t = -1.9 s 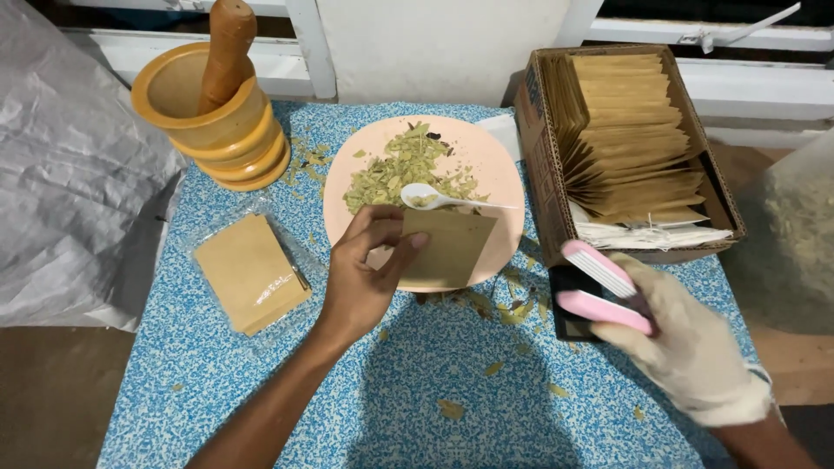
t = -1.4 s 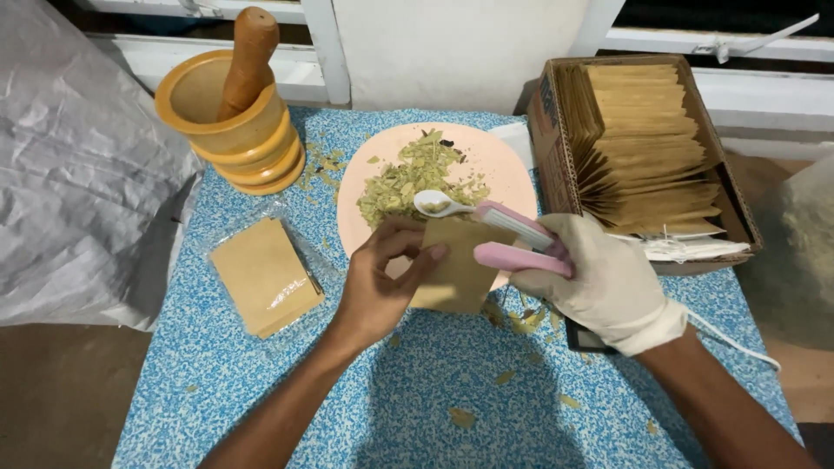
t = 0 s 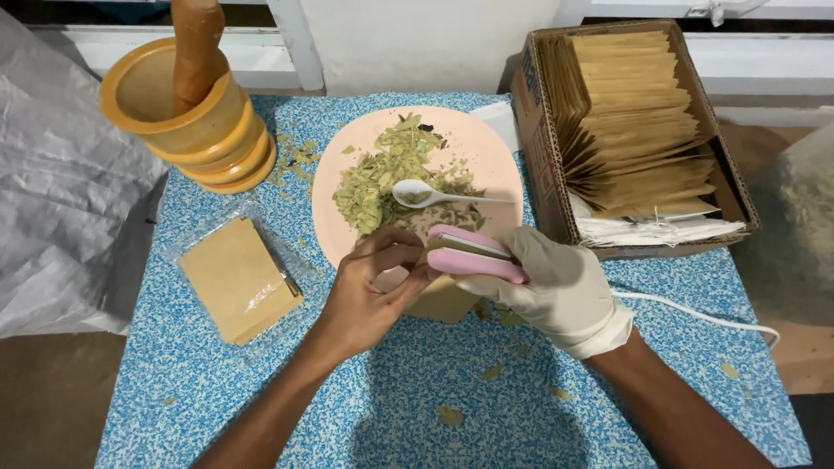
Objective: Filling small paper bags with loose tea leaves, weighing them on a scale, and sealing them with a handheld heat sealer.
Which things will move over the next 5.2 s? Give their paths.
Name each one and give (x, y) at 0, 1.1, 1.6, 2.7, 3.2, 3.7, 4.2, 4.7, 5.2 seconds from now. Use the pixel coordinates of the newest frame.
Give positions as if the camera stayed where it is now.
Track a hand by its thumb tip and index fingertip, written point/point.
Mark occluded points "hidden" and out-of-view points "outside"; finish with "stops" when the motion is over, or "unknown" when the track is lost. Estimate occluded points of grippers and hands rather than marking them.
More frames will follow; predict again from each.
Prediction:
brown paper pouch: (446, 287) (447, 287) (449, 291) (453, 280) (457, 274) (461, 267) (461, 268) (452, 279) (451, 279)
pink handheld heat sealer: (511, 264) (510, 266) (513, 265) (520, 261) (529, 252) (534, 246) (535, 246) (525, 253) (520, 253)
left hand: (432, 268)/(430, 272) (437, 270)/(432, 274) (442, 267)/(430, 269) (444, 261)/(428, 266) (447, 274)/(424, 278) (449, 273)/(423, 274) (445, 267)/(421, 270) (435, 260)/(432, 255) (433, 260)/(429, 261)
right hand: (469, 285)/(499, 260) (467, 278)/(500, 259) (470, 278)/(498, 270) (476, 267)/(512, 266) (481, 261)/(509, 258) (489, 248)/(517, 245) (491, 246)/(518, 246) (476, 259)/(507, 263) (481, 258)/(513, 259)

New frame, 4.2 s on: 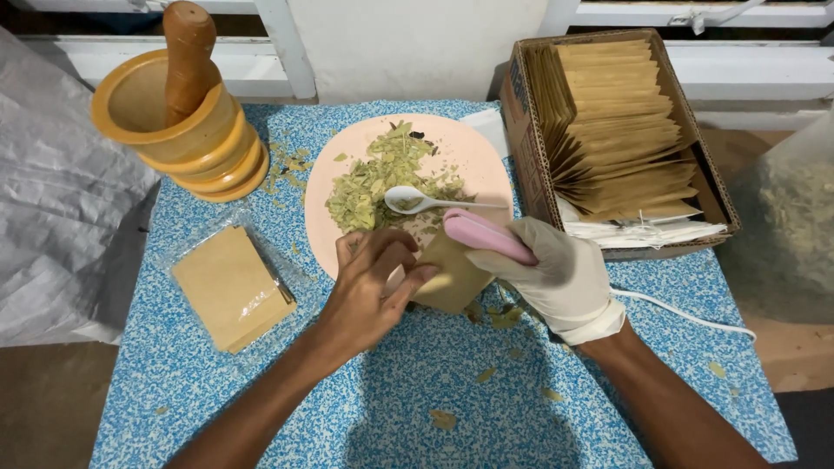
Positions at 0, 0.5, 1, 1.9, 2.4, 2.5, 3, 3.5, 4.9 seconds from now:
brown paper pouch: (451, 274) (442, 284) stops
pink handheld heat sealer: (523, 250) (512, 258) stops
left hand: (434, 273)/(411, 276) (424, 265)/(422, 261) (422, 266)/(419, 267) (419, 263)/(417, 261) (428, 264)/(421, 260) (428, 266)/(421, 261) stops
right hand: (479, 251)/(506, 250) (465, 264)/(495, 267) (470, 262)/(501, 263) (466, 264)/(495, 266) (466, 262)/(496, 263) (465, 265)/(494, 262) (464, 267)/(495, 267) stops

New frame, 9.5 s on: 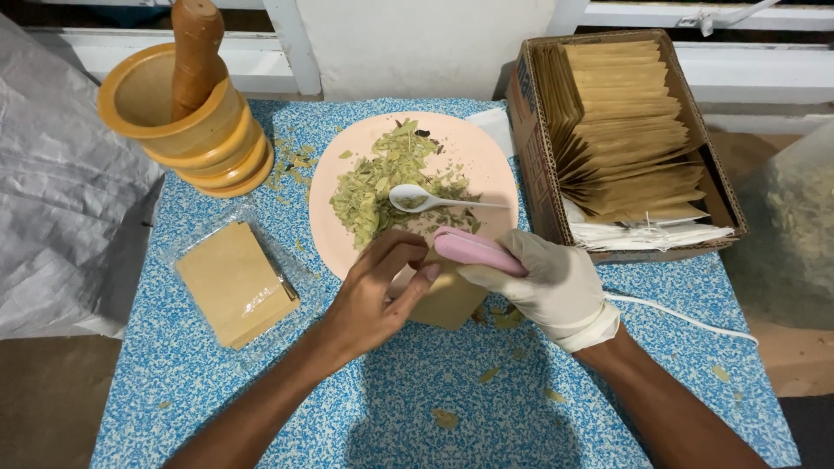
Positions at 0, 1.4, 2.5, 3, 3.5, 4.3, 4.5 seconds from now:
brown paper pouch: (446, 289) (448, 284) (444, 280) (452, 267) (452, 260) (522, 251) (549, 229)
pink handheld heat sealer: (513, 262) (518, 260) (513, 263) (578, 267) (680, 322) (671, 332) (671, 332)
left hand: (438, 268)/(429, 265) (446, 273)/(427, 276) (431, 268)/(422, 267) (431, 269)/(432, 261) (427, 263)/(427, 254) (493, 248)/(490, 242) (522, 229)/(515, 233)
right hand: (472, 267)/(503, 267) (473, 270)/(505, 262) (474, 267)/(499, 264) (531, 272)/(548, 254) (668, 325)/(641, 315) (534, 284)/(532, 163) (551, 246)/(523, 173)

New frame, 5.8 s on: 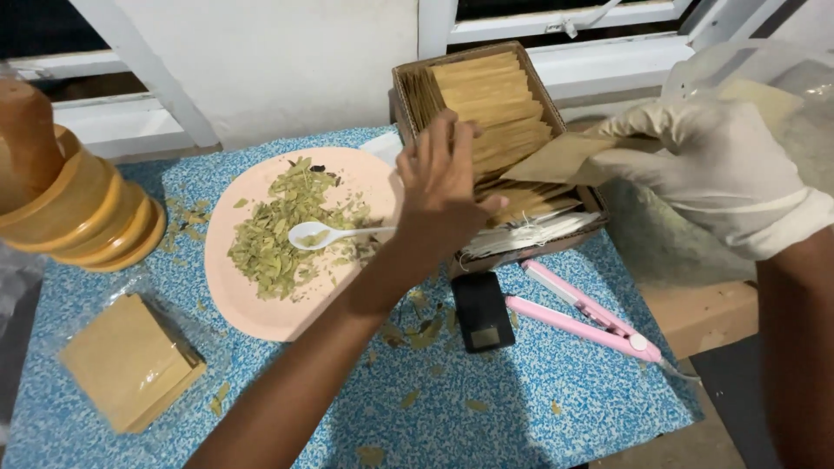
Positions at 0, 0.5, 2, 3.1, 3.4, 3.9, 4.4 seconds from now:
brown paper pouch: (563, 159) (564, 165) (506, 200) hidden hidden hidden hidden
white drawstring tea bag: hidden hidden hidden hidden hidden (553, 213) (567, 146)
left hand: (502, 199)/(479, 133) (535, 209)/(503, 126) (511, 186)/(501, 103) (516, 184)/(505, 137) (508, 193)/(507, 136) (511, 193)/(509, 138) (522, 205)/(510, 144)
right hand: (598, 163)/(609, 150) (592, 169)/(594, 151) (518, 201)/(530, 194) (552, 211)/(545, 192) (545, 211)/(538, 194) (554, 211)/(551, 205) (613, 141)/(612, 144)

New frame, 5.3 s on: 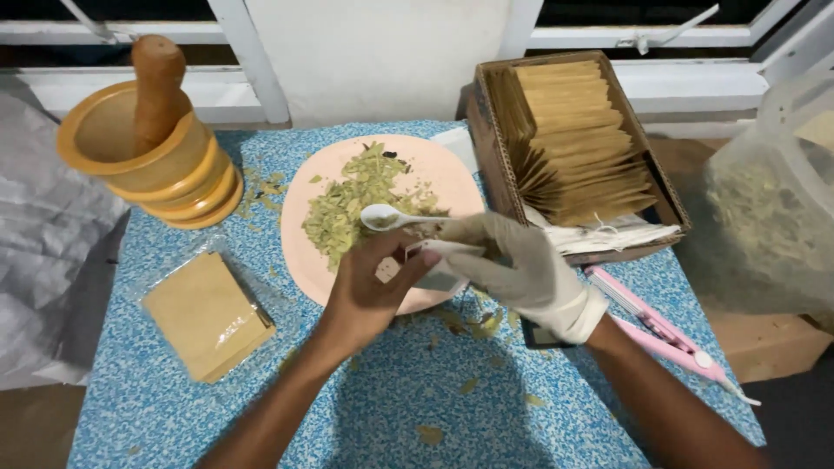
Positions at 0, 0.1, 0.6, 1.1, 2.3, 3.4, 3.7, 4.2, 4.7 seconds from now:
white drawstring tea bag: (440, 267) (442, 269) (441, 290) (446, 296) (449, 304) (464, 300) (478, 293) (470, 298) (458, 299)
left hand: (442, 255)/(433, 259) (435, 263)/(427, 267) (428, 268)/(433, 266) (434, 283)/(438, 278) (436, 289)/(441, 283) (436, 288)/(444, 288) (441, 297)/(441, 300) (445, 295)/(444, 257) (448, 298)/(449, 267)
right hand: (456, 257)/(446, 238) (455, 259)/(448, 245) (454, 276)/(452, 259) (444, 291)/(446, 287) (454, 294)/(449, 285) (467, 269)/(471, 258) (481, 265)/(482, 254) (457, 284)/(458, 279) (453, 284)/(456, 276)

